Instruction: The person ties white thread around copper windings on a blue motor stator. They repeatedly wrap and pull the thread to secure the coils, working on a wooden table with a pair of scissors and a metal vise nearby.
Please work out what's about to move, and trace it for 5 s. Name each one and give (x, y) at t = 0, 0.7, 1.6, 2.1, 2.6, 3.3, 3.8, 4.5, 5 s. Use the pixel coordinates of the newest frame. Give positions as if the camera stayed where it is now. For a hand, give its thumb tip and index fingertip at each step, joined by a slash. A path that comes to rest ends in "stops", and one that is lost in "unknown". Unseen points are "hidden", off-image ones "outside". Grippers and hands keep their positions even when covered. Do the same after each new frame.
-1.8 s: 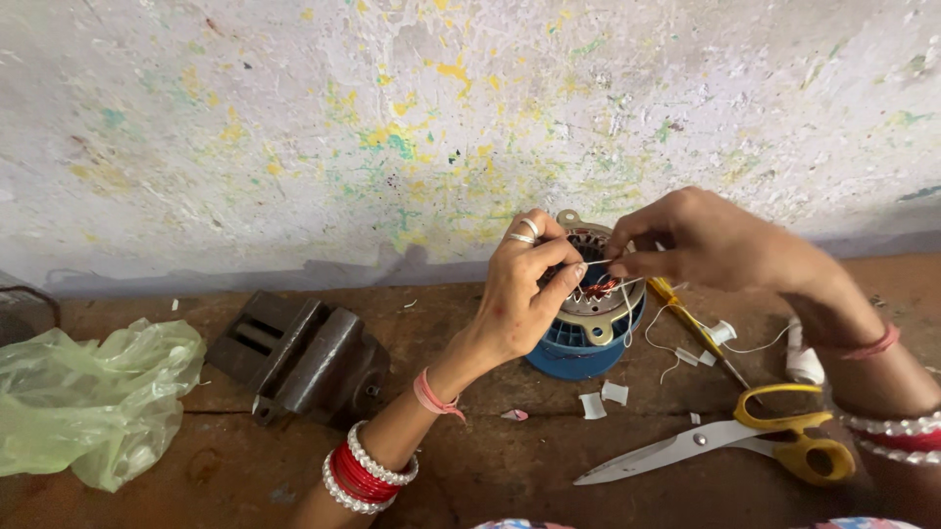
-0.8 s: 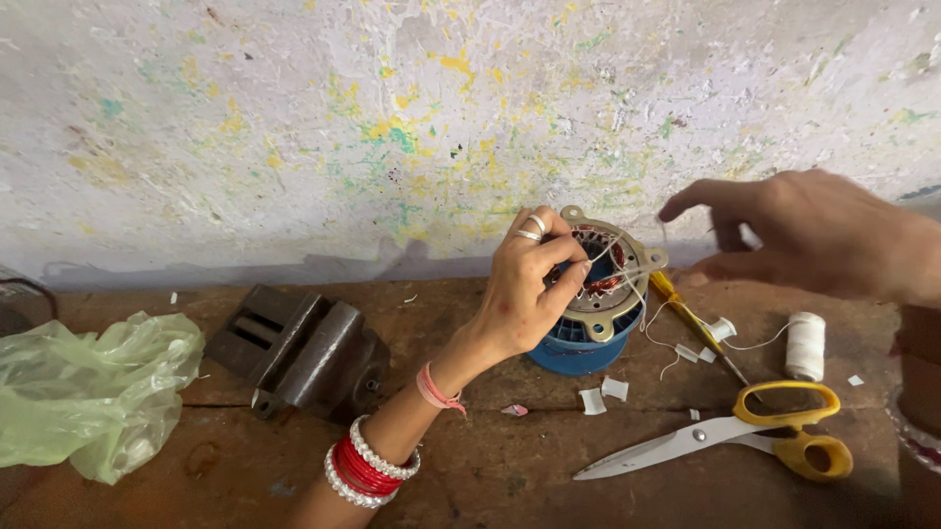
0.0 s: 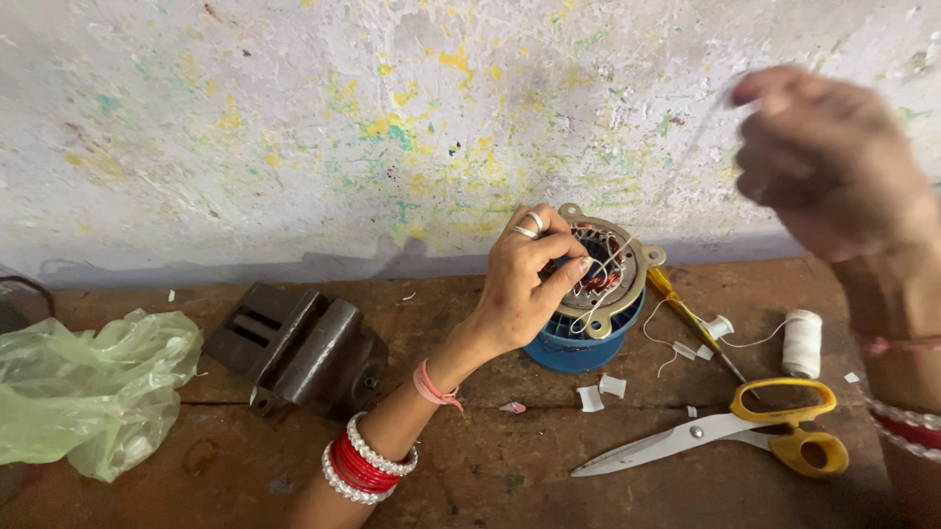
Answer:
white lacing thread: (610, 267) (604, 272) (610, 266) (595, 253) (601, 251) (597, 251) (604, 245) (602, 257) (607, 258)
left hand: (586, 266)/(577, 260) (589, 266)/(580, 261) (605, 299)/(584, 279) (613, 304)/(587, 292) (620, 309)/(592, 286) (603, 349)/(577, 293) (594, 308)/(595, 316) (607, 300)/(572, 269) (618, 324)/(592, 274)
right hand: (765, 102)/(742, 104) (609, 282)/(603, 254) (622, 242)/(629, 256) (603, 235)/(597, 262) (602, 226)/(602, 244) (587, 233)/(588, 253) (588, 231)/(591, 252) (591, 224)/(590, 244) (606, 213)/(602, 236)

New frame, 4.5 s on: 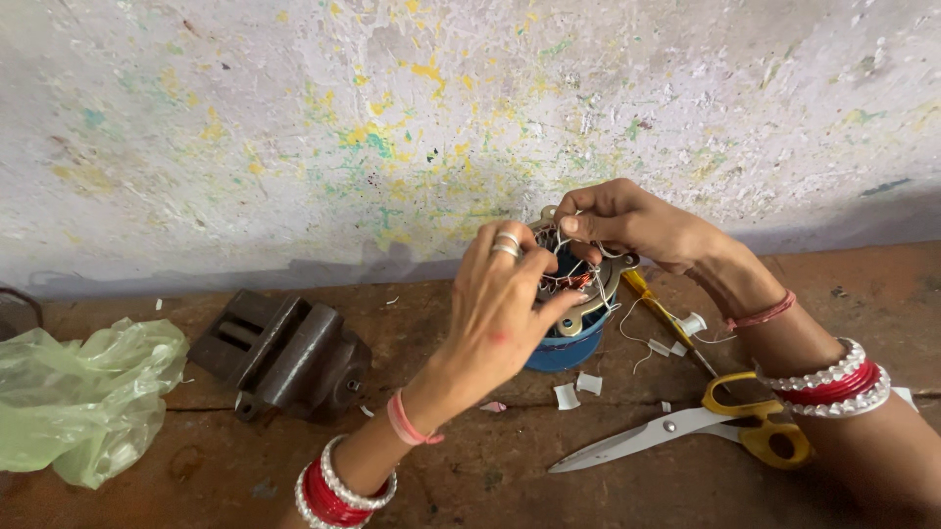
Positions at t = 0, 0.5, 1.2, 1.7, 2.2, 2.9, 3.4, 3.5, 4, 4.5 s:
left hand: (579, 302)/(545, 271) (590, 325)/(565, 276) (553, 304)/(558, 283) (569, 290)/(585, 275) (541, 288)/(557, 276) (547, 283)/(558, 249) (557, 293)/(555, 260) (554, 287)/(555, 261) (547, 288)/(554, 243) (546, 285)/(553, 256)

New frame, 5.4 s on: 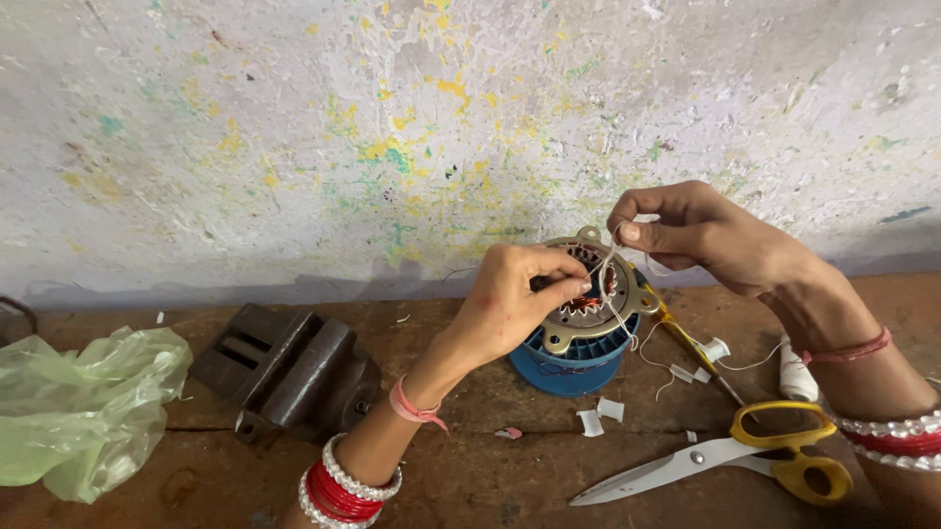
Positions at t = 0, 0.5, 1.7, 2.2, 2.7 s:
right hand: (622, 238)/(617, 255) (699, 207)/(664, 182) (656, 231)/(668, 224) (633, 281)/(654, 268) (628, 298)/(630, 278)

